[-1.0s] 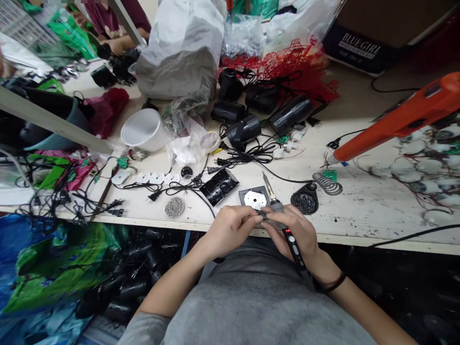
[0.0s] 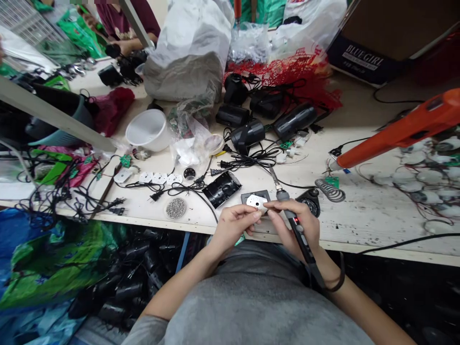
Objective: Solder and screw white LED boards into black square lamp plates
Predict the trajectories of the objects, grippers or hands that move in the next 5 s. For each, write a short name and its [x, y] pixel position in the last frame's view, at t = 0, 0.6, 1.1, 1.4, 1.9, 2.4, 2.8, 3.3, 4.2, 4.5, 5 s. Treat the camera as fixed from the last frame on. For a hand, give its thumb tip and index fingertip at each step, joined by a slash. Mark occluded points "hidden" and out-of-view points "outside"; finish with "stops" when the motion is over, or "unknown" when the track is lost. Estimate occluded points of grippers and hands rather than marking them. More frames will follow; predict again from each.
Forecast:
soldering iron: [293, 218] [293, 215] [290, 214] [285, 217] [288, 215] [281, 218] [293, 216] [319, 246] [311, 244] stops
left hand: [266, 213]/[262, 216] [262, 209]/[258, 216] [263, 211]/[259, 213] [260, 209]/[257, 215] [257, 212]/[254, 218] [259, 212]/[256, 214] [252, 216]/[251, 222] stops
right hand: [270, 212]/[272, 205] [270, 203]/[274, 199] [263, 206]/[268, 199] [263, 210]/[266, 206] [268, 208]/[269, 206] [261, 211]/[262, 208] [273, 211]/[272, 208] [295, 233]/[284, 220] [288, 232]/[276, 225] [287, 232]/[276, 226] [286, 233]/[275, 229]

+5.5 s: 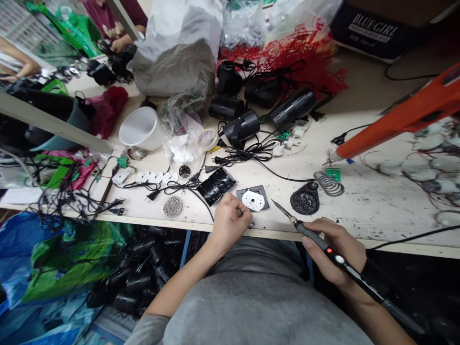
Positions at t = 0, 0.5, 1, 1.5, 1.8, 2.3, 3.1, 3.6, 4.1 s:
soldering iron: [328, 251] [343, 251] [336, 257] [298, 248] [300, 245] [299, 240] [266, 218] [268, 216] [300, 232]
right hand: [304, 234]/[304, 224] [323, 231]/[320, 227] [309, 238]/[306, 233] [277, 233]/[272, 230] [279, 231]/[274, 230] [279, 228]/[273, 219] [256, 210]/[249, 205] [259, 208]/[251, 201] [281, 224]/[271, 214]

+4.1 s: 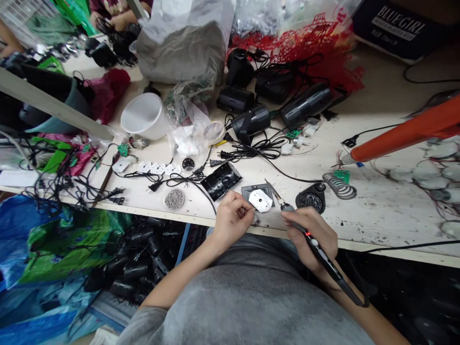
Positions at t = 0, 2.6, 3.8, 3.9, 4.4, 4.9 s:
soldering iron: [307, 234] [371, 223] stops
left hand: [251, 208]/[253, 213] [249, 207]/[251, 212] [252, 206]/[251, 192] [252, 206]/[253, 193] [252, 206]/[252, 198] [251, 206]/[254, 199]
right hand: [289, 224]/[279, 214] [308, 215]/[320, 217] [257, 191]/[254, 183] [257, 191]/[254, 181] [260, 195]/[254, 180] [261, 197]/[257, 194]

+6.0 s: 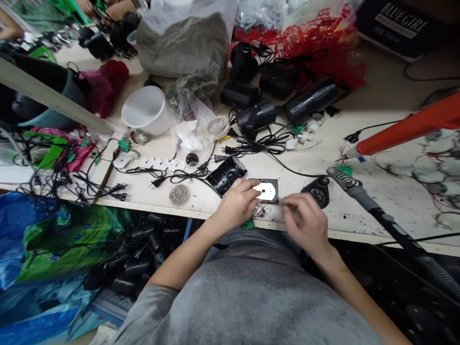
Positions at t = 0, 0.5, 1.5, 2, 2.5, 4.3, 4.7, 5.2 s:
white LED board: [264, 191] [265, 191] [264, 190] [263, 190] [264, 192] [264, 192] [259, 192] [281, 182]
black square lamp plate: [264, 191] [265, 190] [255, 195] [263, 190] stops
small round motor: [260, 211] [274, 213] [255, 190] [264, 188] [264, 188] [264, 188] [266, 187] [291, 172]
black soldering iron stand with coil: [317, 193] [317, 193] [317, 193] [316, 193] [340, 202] hidden [353, 213] [353, 213]
left hand: [260, 197]/[262, 196] [261, 197]/[261, 195] [258, 196]/[262, 178] [255, 195]/[259, 176] [175, 195]/[170, 191] [179, 193]/[179, 193] [179, 182]/[183, 176] [189, 181]/[194, 175]
right hand: [282, 205]/[275, 201] [275, 215]/[278, 210] [266, 192]/[254, 197] [305, 195]/[327, 190] [322, 202]/[349, 192] [321, 177]/[334, 164] [262, 191]/[259, 182] [283, 176]/[292, 166]

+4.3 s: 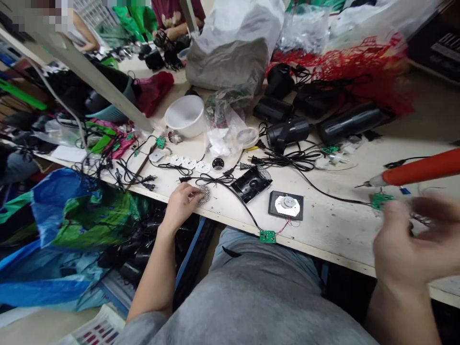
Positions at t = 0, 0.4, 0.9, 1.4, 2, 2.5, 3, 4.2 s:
white LED board: [287, 207] [281, 205] [307, 198] [270, 212] hidden hidden hidden hidden
small round motor: [287, 202] [290, 201] [321, 190] [276, 209] hidden hidden hidden hidden
green circuit board with black power cord: [267, 236] [267, 236] [269, 231] [248, 208] outside outside [40, 189] [110, 150]
left hand: [201, 192]/[200, 193] [203, 182]/[206, 177] [211, 182]/[216, 178] [139, 147]/[131, 144] outside [19, 228]/outside outside [74, 158]/[70, 158]
right hand: [356, 199]/[372, 188] [286, 204]/[282, 194] [313, 191]/[321, 183] [272, 206]/[271, 199] [55, 235]/[65, 214] [10, 215]/[17, 218] [63, 168]/[86, 175] [132, 170]/[138, 173]

